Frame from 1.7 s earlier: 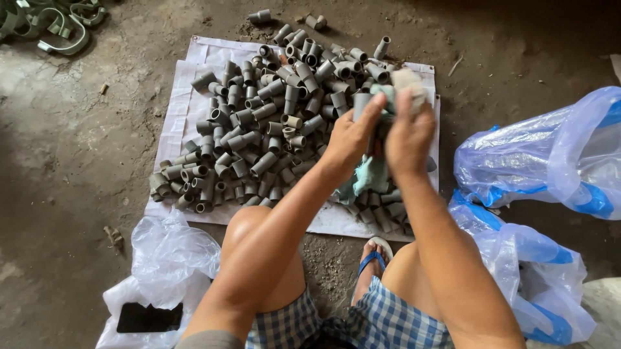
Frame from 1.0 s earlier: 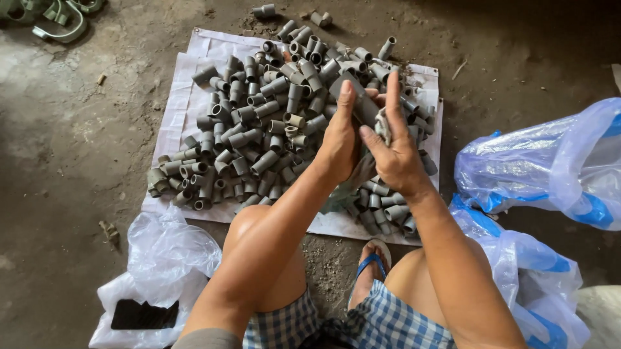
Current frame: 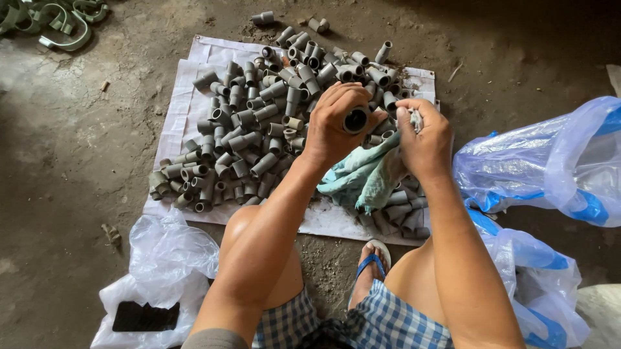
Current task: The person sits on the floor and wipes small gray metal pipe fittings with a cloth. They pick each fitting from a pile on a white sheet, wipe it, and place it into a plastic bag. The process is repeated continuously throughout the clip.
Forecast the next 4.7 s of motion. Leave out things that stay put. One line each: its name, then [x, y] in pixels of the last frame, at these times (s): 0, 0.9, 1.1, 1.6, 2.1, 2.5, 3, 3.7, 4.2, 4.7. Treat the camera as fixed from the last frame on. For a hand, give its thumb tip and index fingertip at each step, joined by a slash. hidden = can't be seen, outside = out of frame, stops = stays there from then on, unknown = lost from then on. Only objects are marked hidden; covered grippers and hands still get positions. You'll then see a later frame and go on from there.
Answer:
teal and beige cloth: [369, 173] [450, 160] [437, 206] [424, 177] [380, 177] [393, 155] [402, 150] [368, 166] [347, 175] [363, 184]
gray pipe fitting: [355, 119] [582, 141] [554, 184] hidden hidden hidden hidden hidden hidden hidden
gray pipe fitting: hidden hidden hidden hidden hidden hidden [357, 101] [350, 131] [338, 129] [357, 139]
left hand: [387, 111]/[369, 106] [383, 112]/[379, 101] [386, 119]/[378, 101] [358, 115]/[352, 99] [325, 130]/[318, 123] [342, 118]/[333, 96] [360, 94]/[345, 97] [356, 113]/[360, 129] [336, 113]/[344, 119] [342, 106]/[355, 122]
right hand: [403, 107]/[398, 104] [552, 144]/[538, 144] [539, 182]/[524, 188] [465, 144]/[462, 134] [414, 161]/[404, 136] [435, 153]/[431, 114] [435, 123]/[439, 82] [388, 114]/[378, 125] [359, 130]/[360, 139] [376, 133]/[360, 138]

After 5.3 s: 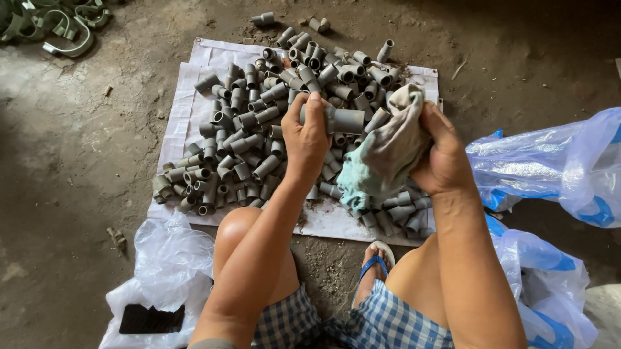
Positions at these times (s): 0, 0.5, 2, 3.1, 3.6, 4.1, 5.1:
teal and beige cloth: [386, 153] [371, 152] [393, 157] [382, 160] [389, 161] [395, 159] [359, 164]
gray pipe fitting: [335, 120] [351, 132] [375, 132] [365, 126] [349, 116] [345, 118] [343, 122]
left hand: [313, 96]/[328, 108] [340, 126]/[343, 123] [388, 140]/[369, 119] [368, 122]/[362, 110] [336, 100]/[343, 105] [329, 98]/[335, 110] [376, 121]/[348, 64]
right hand: [423, 107]/[408, 103] [374, 115]/[376, 118] [408, 104]/[402, 106] [401, 108]/[394, 114] [418, 116]/[431, 124] [437, 107]/[436, 93] [392, 135]/[400, 94]

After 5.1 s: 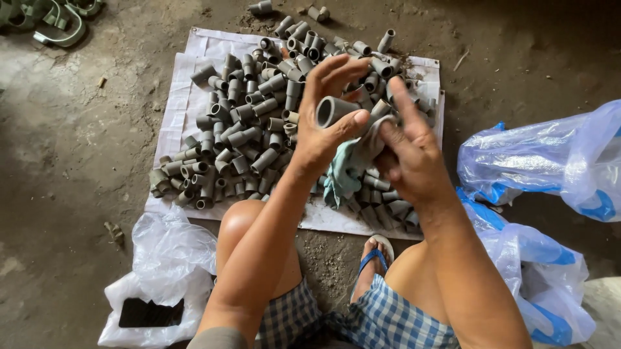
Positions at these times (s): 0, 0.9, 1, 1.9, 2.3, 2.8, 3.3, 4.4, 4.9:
teal and beige cloth: [356, 157] [336, 183] [329, 190] [349, 172] [363, 152] [371, 186] [376, 170] [390, 172] [385, 145]
gray pipe fitting: [340, 114] [335, 128] [327, 133] [351, 104] [362, 130] [380, 135] [372, 130] [357, 119] [378, 170]
left hand: [374, 113]/[344, 53] [337, 96]/[337, 74] [328, 96]/[328, 95] [371, 98]/[354, 85] [339, 101]/[363, 108] [367, 119]/[382, 133] [366, 122]/[372, 130] [322, 103]/[338, 114] [368, 135]/[387, 130]
right hand: [389, 127]/[398, 84] [346, 146]/[347, 102] [337, 158]/[326, 125] [374, 127]/[372, 98] [364, 125]/[351, 104] [408, 91]/[391, 95] [383, 111]/[368, 114] [435, 111]/[446, 95] [411, 122]/[405, 102]

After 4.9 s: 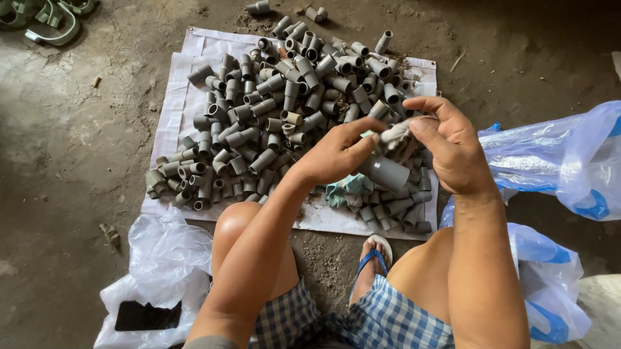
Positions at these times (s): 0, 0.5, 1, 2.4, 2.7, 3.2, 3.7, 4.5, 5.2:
teal and beige cloth: [388, 145] [403, 174] [359, 183] [418, 142] [346, 179] [359, 168] [355, 173] [346, 205] [356, 184]
gray pipe fitting: [381, 171] [378, 195] [374, 153] [344, 112] [364, 145] [367, 122] [339, 113] [334, 127] [371, 103]
left hand: [372, 135]/[391, 130] [377, 163]/[399, 130] [367, 123]/[381, 129] [326, 97]/[340, 99] [350, 117]/[360, 125] [351, 88]/[351, 70] [349, 88]/[347, 70] [357, 110]/[349, 94] [358, 111]/[367, 90]
right hand: [415, 123]/[409, 103] [420, 142]/[405, 115] [422, 110]/[410, 143] [488, 106]/[461, 104] [353, 191]/[349, 170] [345, 127]/[354, 122] [355, 131]/[343, 138] [341, 182]/[328, 172] [366, 154]/[369, 161]

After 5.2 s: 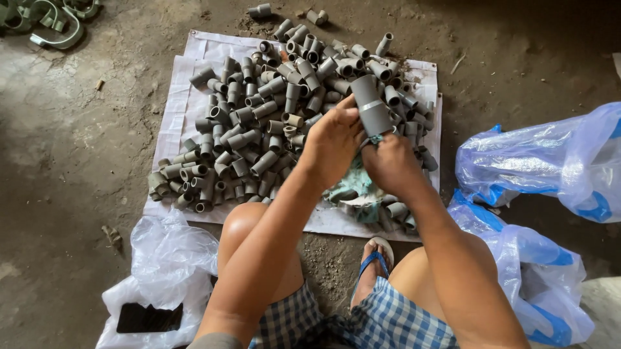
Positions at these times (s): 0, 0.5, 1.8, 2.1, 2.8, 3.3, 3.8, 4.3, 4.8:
teal and beige cloth: [356, 186] [337, 197] [355, 192] [373, 175] [376, 174] [365, 206] [383, 177] [376, 179] [390, 174]
gray pipe fitting: [371, 107] [346, 149] [356, 118] [312, 107] [350, 118] [373, 159] [333, 129] [381, 124] [385, 124]
left hand: [358, 115]/[367, 93] [346, 100]/[349, 87] [372, 111]/[352, 76] [318, 94]/[303, 73] [375, 120]/[363, 120] [375, 159]/[374, 153] [323, 81]/[335, 114] [375, 111]/[385, 135] [380, 139]/[375, 110]
right hand: [366, 157]/[369, 164] [346, 170]/[358, 177] [354, 160]/[343, 157] [390, 145]/[389, 137] [397, 127]/[392, 145] [359, 176]/[372, 185] [418, 120]/[406, 140] [368, 134]/[379, 126] [413, 129]/[413, 149]

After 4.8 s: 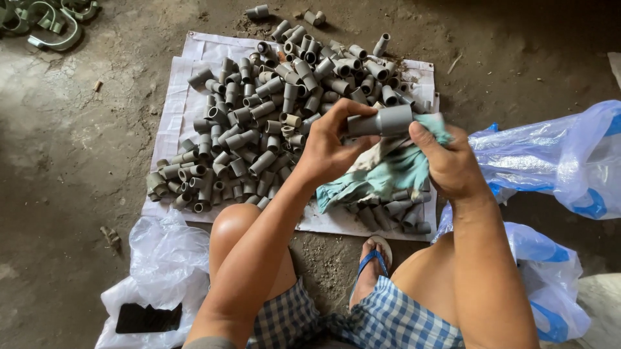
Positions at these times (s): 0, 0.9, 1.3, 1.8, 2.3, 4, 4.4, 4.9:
teal and beige cloth: [386, 172] [395, 167] [385, 176] [403, 156] [435, 157] hidden [444, 178] [425, 165]
gray pipe fitting: [380, 122] [367, 144] [371, 137] [387, 141] [579, 104] hidden hidden hidden
gray pipe fitting with dusty end: [376, 113] [376, 113] [376, 113] [376, 113] [376, 113] [376, 113] [376, 113] [365, 120]
left hand: [376, 137]/[371, 108] [361, 108]/[376, 128] [393, 134]/[384, 120] [406, 148]/[401, 137] [365, 116]/[369, 106] [337, 82]/[347, 85] [366, 126]/[363, 125] [366, 136]/[353, 129]
right hand: [408, 127]/[409, 147] [442, 115]/[429, 134] [405, 144]/[421, 153] [404, 153]/[414, 148] [583, 108]/[551, 108] unknown

